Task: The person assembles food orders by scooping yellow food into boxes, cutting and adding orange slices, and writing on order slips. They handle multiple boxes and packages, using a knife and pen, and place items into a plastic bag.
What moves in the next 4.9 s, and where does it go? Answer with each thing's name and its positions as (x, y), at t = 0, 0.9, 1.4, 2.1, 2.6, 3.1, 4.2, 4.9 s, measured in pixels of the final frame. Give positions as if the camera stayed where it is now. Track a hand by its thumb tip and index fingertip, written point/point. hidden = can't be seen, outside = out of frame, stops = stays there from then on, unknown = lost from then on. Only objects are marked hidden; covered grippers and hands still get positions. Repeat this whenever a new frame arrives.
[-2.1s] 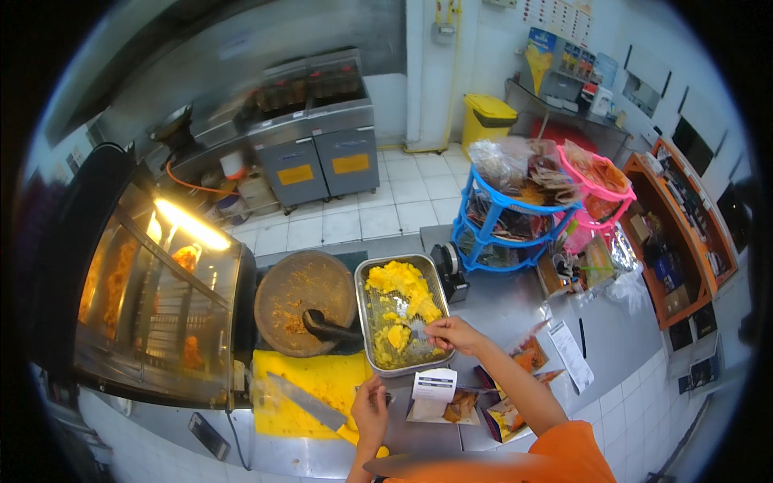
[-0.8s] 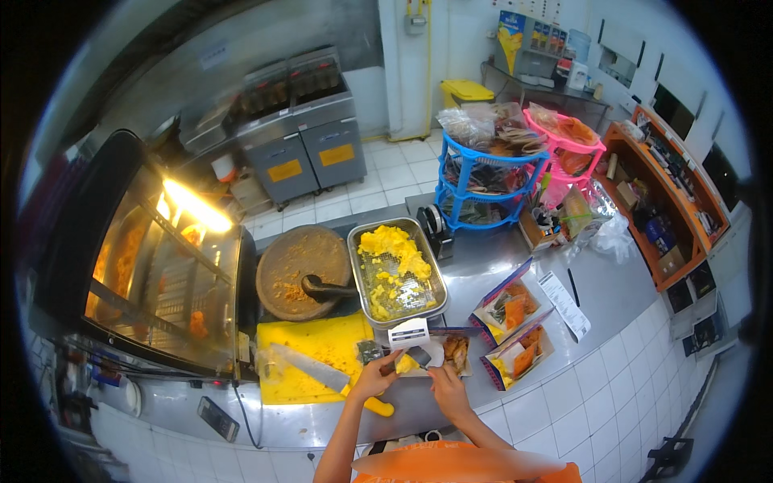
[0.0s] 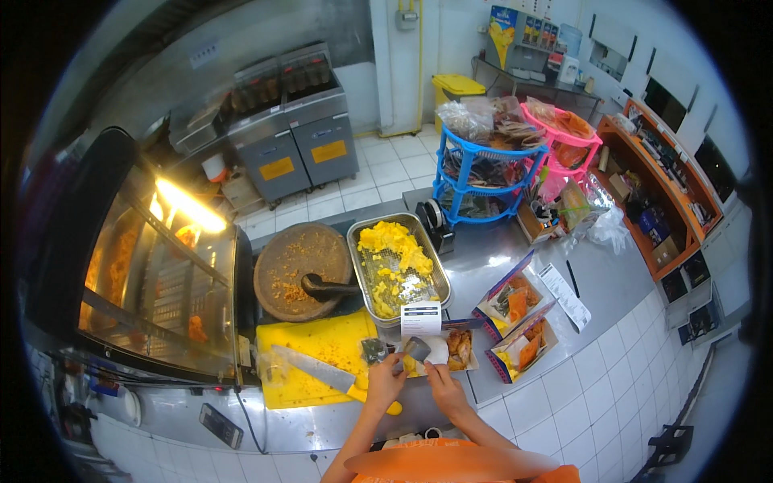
metal serving spoon: (417, 349) (427, 353) (411, 278) stops
small clear packet of greens: (374, 350) (374, 350) (378, 354) (417, 355) (424, 350) (438, 351) stops
left hand: (408, 372)/(401, 351) (404, 374)/(396, 359) (375, 364)/(354, 347) (422, 360)/(398, 354) (422, 360)/(389, 361) (516, 366)/(504, 364) (514, 374)/(506, 371) (507, 377)/(499, 379)
right hand: (431, 379)/(428, 363) (443, 369)/(444, 370) (445, 286)/(447, 275) (592, 302)/(593, 295) (579, 322)/(569, 332) (518, 364)/(514, 354) (511, 327)/(508, 321) (497, 325)/(494, 314)

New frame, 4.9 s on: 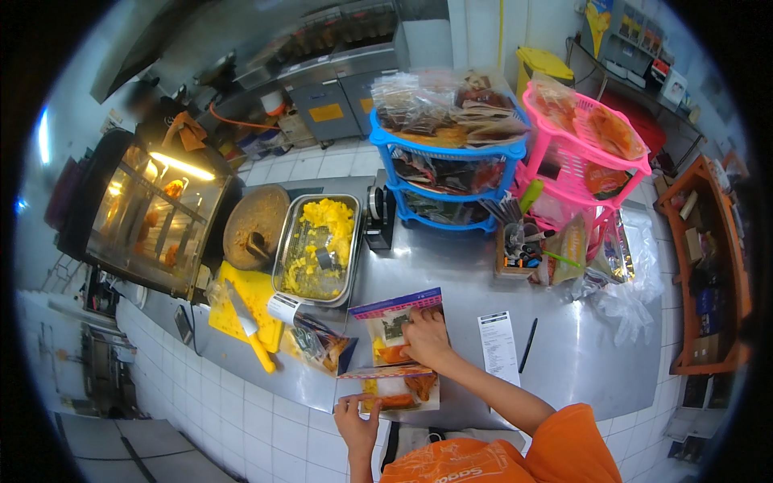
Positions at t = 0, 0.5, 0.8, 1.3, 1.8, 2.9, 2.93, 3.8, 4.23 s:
printed meal box with chicken and rice: (394, 389) (400, 388) (400, 388) (400, 388) (389, 387) (405, 385) (405, 384) (408, 388) (423, 408)
left hand: (380, 403)/(369, 400) (441, 404)/(435, 394) (488, 387)/(489, 358) (449, 405)/(445, 384) (367, 372)/(324, 355) (353, 391)/(362, 377) (355, 394)/(366, 380) (360, 372)/(358, 358) (364, 344)/(367, 343)
right hand: (405, 348)/(409, 335) (530, 345)/(540, 350) (527, 354)/(535, 354) (506, 366)/(517, 358) (400, 378)/(419, 353) (442, 368)/(424, 374) (444, 368)/(423, 375) (405, 399)/(380, 388) (412, 425)/(399, 396)

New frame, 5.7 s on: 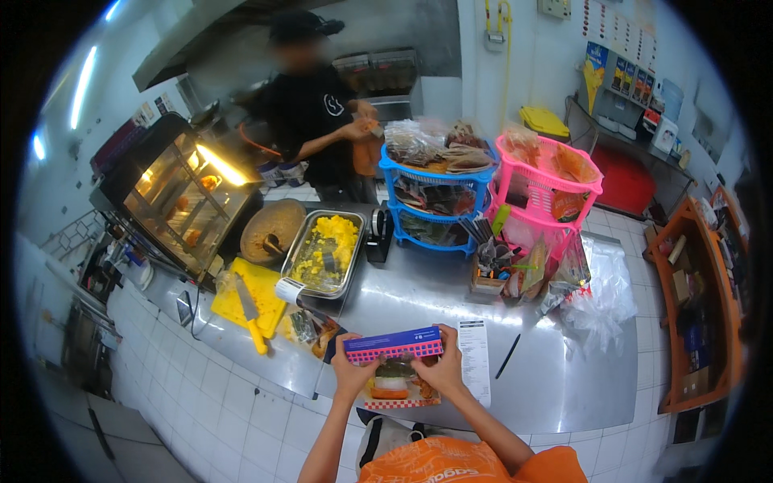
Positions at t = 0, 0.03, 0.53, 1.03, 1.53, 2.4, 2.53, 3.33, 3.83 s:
printed meal box with chicken, rice and greens: (394, 366) (392, 365) (399, 381) (399, 381) (401, 386) (408, 382) (431, 379) hidden hidden
left hand: (375, 354)/(357, 337) (370, 354)/(355, 337) (361, 385)/(364, 378) (353, 383)/(363, 366) (373, 408)/(368, 377) (365, 411)/(341, 384) (371, 411)/(337, 383) (537, 347)/(526, 332) (559, 330)/(561, 311)
right hand: (418, 353)/(437, 328) (422, 353)/(438, 327) (450, 370)/(430, 369) (458, 371)/(435, 356) (451, 400)/(412, 380) (383, 409)/(371, 381) (388, 412)/(382, 383) (574, 317)/(576, 311) (580, 313)/(578, 310)

